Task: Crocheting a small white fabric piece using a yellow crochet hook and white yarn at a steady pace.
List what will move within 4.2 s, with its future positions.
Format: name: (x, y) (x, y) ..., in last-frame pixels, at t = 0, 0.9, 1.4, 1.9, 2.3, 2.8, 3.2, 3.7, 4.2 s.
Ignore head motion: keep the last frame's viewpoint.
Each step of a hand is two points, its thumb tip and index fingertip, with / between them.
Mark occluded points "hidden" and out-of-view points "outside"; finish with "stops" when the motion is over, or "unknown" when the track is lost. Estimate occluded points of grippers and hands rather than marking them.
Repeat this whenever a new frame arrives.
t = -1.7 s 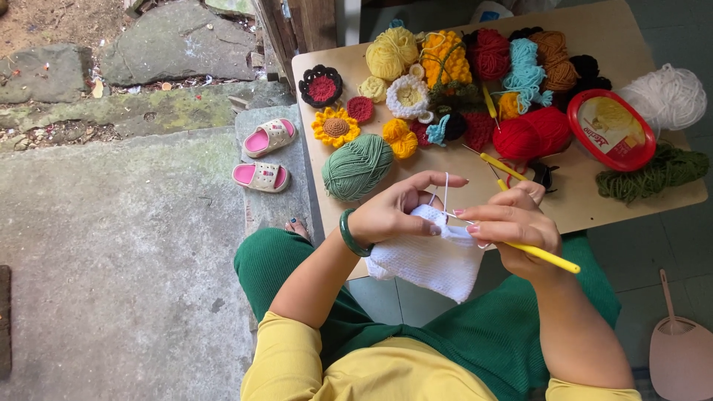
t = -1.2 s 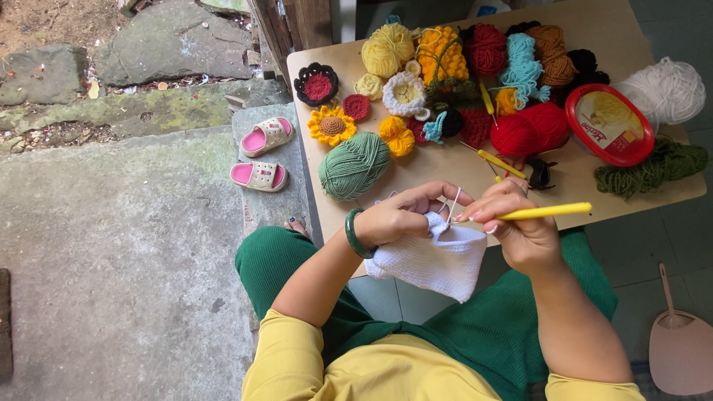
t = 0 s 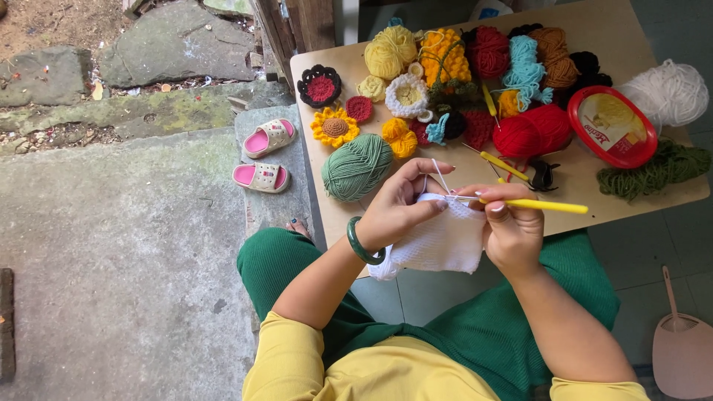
yellow crochet hook: (519, 203) (484, 269) (485, 257) (498, 254) (527, 201) (531, 225) (527, 243) (538, 209) (514, 218)
white crocheted fabric piece: (439, 237) (465, 215) (447, 246) (441, 231) (443, 237) (441, 255) (432, 256) (434, 258) (444, 244)
left hand: (446, 206)/(449, 163) (447, 208)/(442, 173) (456, 217)/(461, 178) (438, 202)/(444, 157) (450, 211)/(449, 159) (452, 224)/(463, 175) (440, 226)/(461, 183) (439, 232)/(467, 196) (457, 220)/(456, 167)
right hand: (494, 202)/(478, 200) (457, 239)/(451, 236) (467, 233)/(455, 232) (464, 234)/(461, 224) (507, 200)/(492, 194) (497, 225)/(486, 217) (480, 239)/(473, 234) (500, 219)/(486, 216) (481, 212)/(472, 204)

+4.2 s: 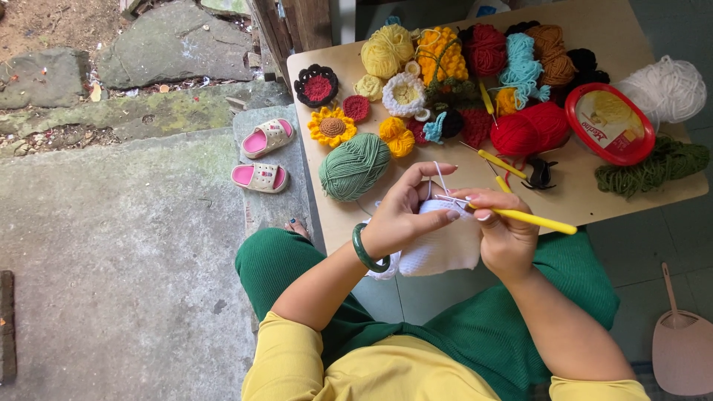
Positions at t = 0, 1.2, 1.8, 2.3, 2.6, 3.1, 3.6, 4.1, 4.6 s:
yellow crochet hook: (513, 215) (476, 255) (511, 230) (524, 196) (527, 228) (526, 239) (516, 212) (532, 208) (486, 260)
white crocheted fabric piece: (442, 242) (451, 244) (441, 225) (440, 236) (441, 254) (433, 260) (442, 242) (443, 240) (454, 213)
left hand: (456, 218)/(454, 165) (456, 213)/(450, 168) (437, 200)/(443, 152) (448, 210)/(448, 154) (448, 220)/(456, 170) (434, 226)/(460, 185) (450, 217)/(451, 168) (444, 214)/(445, 165) (438, 203)/(433, 166)
right hand: (479, 210)/(470, 202) (462, 225)/(447, 226) (480, 218)/(469, 211) (501, 199)/(487, 191) (486, 229)/(477, 218) (479, 239)/(469, 231) (482, 212)/(470, 205) (503, 211)/(488, 208) (451, 231)/(448, 227)

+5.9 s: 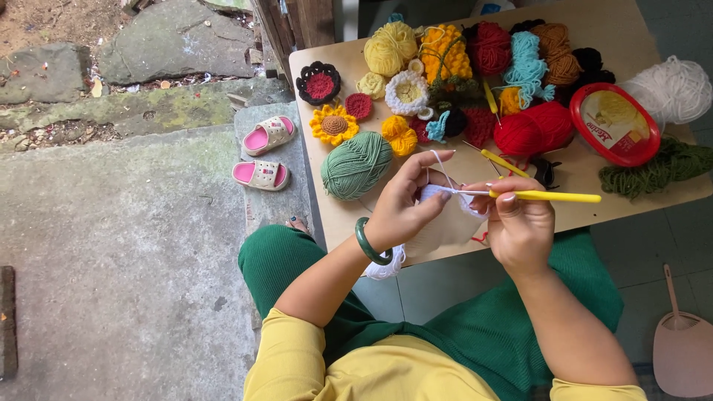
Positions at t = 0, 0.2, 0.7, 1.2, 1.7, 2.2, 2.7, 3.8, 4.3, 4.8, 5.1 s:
yellow crochet hook: (528, 195) (527, 214) (529, 235) (544, 207) (525, 212) (536, 221) (487, 258) (530, 190) (533, 235) (539, 209) (518, 216)
white crocheted fabric piece: (450, 221) (446, 238) (437, 251) (436, 257) (449, 240) (443, 231) (452, 201) (442, 200) (438, 252) (435, 257) (445, 233)
left hand: (445, 196)/(449, 146) (457, 211)/(455, 156) (447, 218)/(459, 166) (447, 228)/(471, 186) (457, 213)/(457, 163) (448, 210)/(451, 163) (455, 206)/(442, 167) (445, 201)/(451, 150) (449, 224)/(466, 169) (444, 229)/(472, 188) (456, 213)/(454, 160)
right hand: (508, 193)/(491, 190) (496, 207)/(484, 200) (481, 228)/(475, 224) (507, 213)/(494, 211) (491, 206)/(481, 199) (496, 219)/(486, 214) (454, 232)/(459, 221) (512, 190)/(494, 188) (487, 235)/(479, 227) (504, 217)/(490, 212) (488, 214)/(475, 205)

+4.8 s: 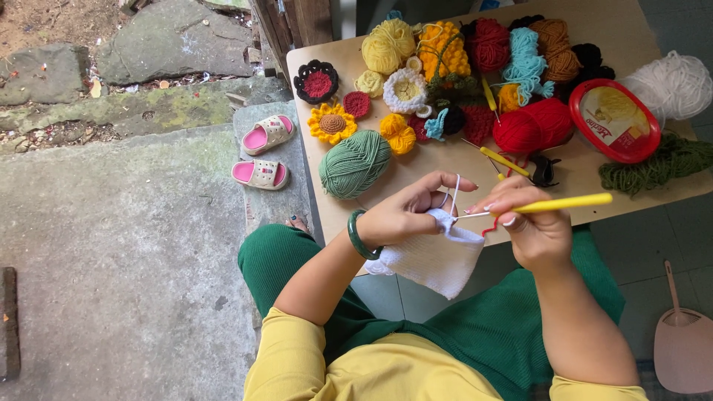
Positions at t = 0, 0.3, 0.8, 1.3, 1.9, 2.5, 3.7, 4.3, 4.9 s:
yellow crochet hook: (539, 206) (518, 214) (546, 215) (485, 257) (501, 249) (527, 206) (526, 236) (529, 187) (527, 205)
white crocheted fabric piece: (435, 255) (445, 231) (457, 231) (465, 197) (451, 233) (455, 191) (433, 251) (436, 251) (450, 237)
left hand: (444, 227)/(472, 186) (456, 211)/(453, 158) (454, 215)/(454, 164) (448, 199)/(443, 162) (454, 206)/(453, 155) (449, 196)/(460, 157) (446, 219)/(465, 169) (448, 224)/(475, 181) (454, 211)/(455, 164)
right hand: (504, 214)/(490, 210) (488, 211)/(474, 202) (513, 216)/(498, 212) (459, 228)/(454, 224) (466, 221)/(460, 219) (499, 202)/(489, 196) (477, 226)/(473, 226) (504, 196)/(489, 195) (502, 208)/(487, 199)

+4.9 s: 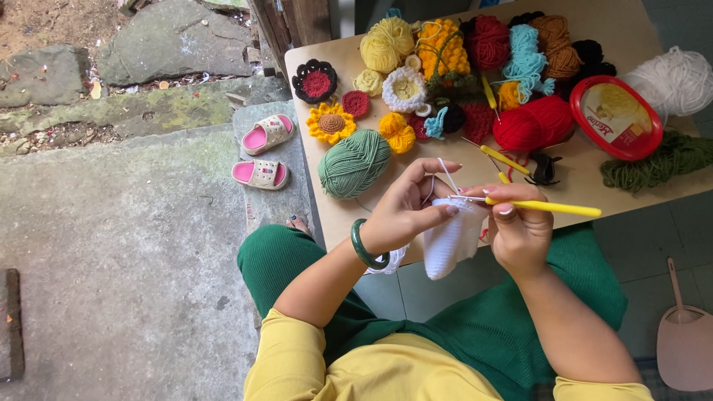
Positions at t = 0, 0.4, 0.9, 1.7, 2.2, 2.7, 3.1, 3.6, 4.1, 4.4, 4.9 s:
yellow crochet hook: (528, 205) (531, 222) (473, 257) (497, 240) (531, 184) (532, 231) (539, 199) (517, 186) (472, 184) (459, 198) (455, 146)
white crocheted fabric piece: (450, 237) (442, 229) (448, 202) (441, 195) (441, 212) (437, 241) (436, 248) (445, 225) (426, 214) (455, 176) (456, 191)
left hand: (454, 211)/(455, 164) (447, 210)/(452, 167) (451, 197)/(440, 162) (452, 191)/(450, 139) (452, 189)/(455, 138) (449, 214)/(463, 162) (445, 220)/(472, 180) (464, 209)/(466, 188) (423, 174)/(420, 162) (419, 182)/(415, 184) (408, 151)/(409, 156)
right hand: (503, 209)/(488, 199) (490, 218)/(480, 211) (446, 224)/(449, 221) (463, 220)/(459, 209) (512, 187)/(497, 179) (487, 225)/(480, 223) (506, 203)/(492, 205) (492, 188)/(480, 181) (461, 206)/(465, 189) (476, 190)/(499, 194) (503, 173)/(525, 141)

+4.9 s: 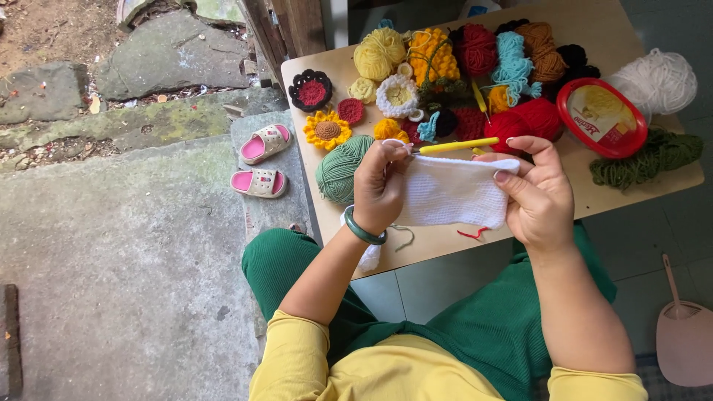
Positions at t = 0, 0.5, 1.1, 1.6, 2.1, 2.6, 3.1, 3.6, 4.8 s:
yellow crochet hook: (450, 147) (440, 131) (428, 130) (420, 130) (397, 121) (432, 20) hidden hidden hidden
white crocheted fabric piece: (452, 192) (465, 176) (452, 187) (441, 181) (424, 165) (467, 102) hidden hidden hidden
small white yarn ball: (368, 254) (368, 254) (368, 254) (368, 254) (368, 254) (350, 252) (462, 178) (517, 117) (585, 88)
left hand: (405, 154)/(406, 158) (406, 170)/(407, 175) (395, 157)/(396, 157) (385, 150)/(384, 151) (367, 142)/(364, 143) (400, 45)/(400, 38) (440, 22)/(441, 15) (329, 79)/(328, 79) (259, 39)/(257, 42)
right hand: (497, 173)/(517, 142) (491, 194)/(517, 153) (505, 157)/(492, 174) (503, 135)/(485, 155) (502, 133)/(475, 131) (370, 263)/(353, 232) (452, 177)/(448, 164) (503, 99)/(517, 93) (588, 78)/(589, 56)

